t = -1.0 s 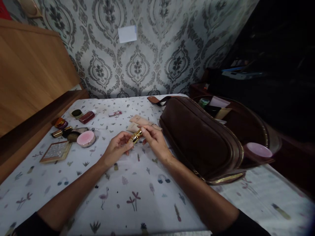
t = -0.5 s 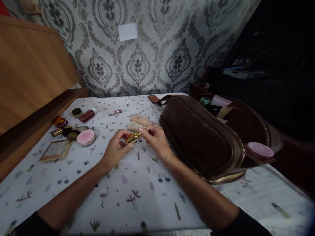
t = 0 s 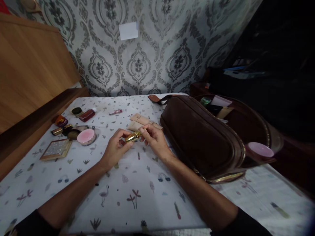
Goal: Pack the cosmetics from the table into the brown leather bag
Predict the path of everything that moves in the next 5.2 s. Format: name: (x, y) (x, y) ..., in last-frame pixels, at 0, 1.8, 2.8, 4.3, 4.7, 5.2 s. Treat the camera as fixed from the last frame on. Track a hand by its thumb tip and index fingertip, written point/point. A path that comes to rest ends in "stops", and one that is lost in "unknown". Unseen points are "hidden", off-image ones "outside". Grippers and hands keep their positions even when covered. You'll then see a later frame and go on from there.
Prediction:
small gold bottle: (132, 137) hidden (273, 115) hidden (228, 134) (231, 135)
right hand: (139, 128)/(140, 132) (146, 122)/(142, 124) (134, 132)/(134, 137) (135, 133)/(133, 138) (136, 137)/(134, 140) (137, 136)/(135, 140)

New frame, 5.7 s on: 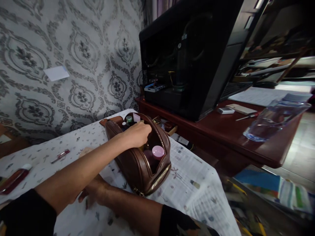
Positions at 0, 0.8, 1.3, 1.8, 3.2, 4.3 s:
pink lip gloss with silver cap: (61, 155) (61, 155) (61, 155) (61, 155) (62, 188) (73, 187)
left hand: (143, 136)/(145, 137) (142, 122)/(144, 126) unknown
right hand: (67, 180)/(66, 189) (67, 181)/(67, 189) (71, 179)/(70, 186) (73, 176)/(71, 182) (68, 179)/(73, 181) (81, 184)/(80, 184)

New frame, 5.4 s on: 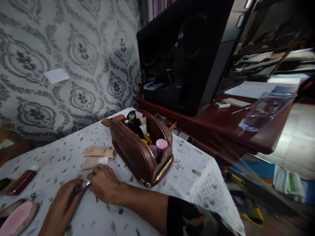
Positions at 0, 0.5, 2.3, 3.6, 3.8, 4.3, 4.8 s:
pink lip gloss with silver cap: (84, 186) (83, 176) (84, 171) (84, 171) (83, 171) (83, 172) hidden
dark bottle with long gold cap: hidden hidden hidden (60, 174) (59, 183) (58, 209) (67, 190)
left hand: (82, 192)/(83, 184) (79, 183)/(81, 175) unknown
right hand: (89, 186)/(90, 181) (92, 187)/(88, 177) (90, 182)/(89, 187) (88, 183)/(89, 186) (88, 183)/(89, 186) (82, 190)/(82, 194) (84, 169)/(86, 176)

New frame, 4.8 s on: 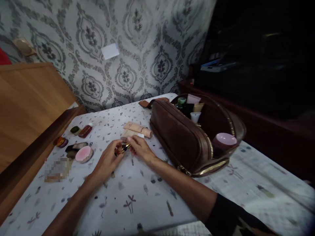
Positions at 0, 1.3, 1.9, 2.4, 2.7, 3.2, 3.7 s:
left hand: (122, 154)/(123, 144) (127, 145)/(124, 144) (121, 142)/(121, 145) (121, 144)/(122, 145) (120, 143)/(121, 145) (122, 145)/(121, 145) (126, 148)/(125, 146)
right hand: (126, 138)/(127, 144) (131, 137)/(128, 134) (128, 136)/(130, 136) (131, 131)/(131, 142) (126, 137)/(131, 142) (127, 137)/(131, 142) (128, 139)/(130, 143)

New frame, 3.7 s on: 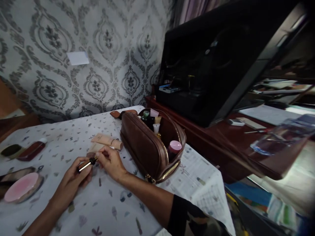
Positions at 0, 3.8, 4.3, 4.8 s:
dark bottle with long gold cap: (88, 164) (165, 136) (166, 141) (166, 141)
left hand: (92, 164)/(91, 162) (167, 125)/(169, 128) (156, 132)/(160, 134) (108, 136)/(111, 128)

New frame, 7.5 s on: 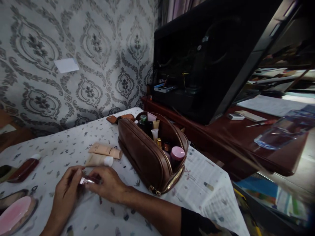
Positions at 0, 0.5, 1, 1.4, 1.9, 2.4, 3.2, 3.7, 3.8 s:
pink lip gloss with silver cap: (88, 181) (91, 174) (92, 177) (94, 176) (106, 156) (158, 126) (154, 132) hidden hidden
left hand: (81, 168)/(83, 169) (83, 169)/(83, 167) (85, 171)/(87, 168) (83, 172)/(91, 168) (89, 176)/(97, 172) (91, 177)/(98, 175) (93, 179)/(100, 181) stops
right hand: (84, 187)/(85, 183) (89, 178)/(87, 174) (93, 180)/(93, 173) (96, 182)/(98, 175) (107, 163)/(108, 159) (162, 126)/(165, 128) (165, 133)/(161, 131) (165, 135)/(159, 133) (165, 135)/(158, 132)

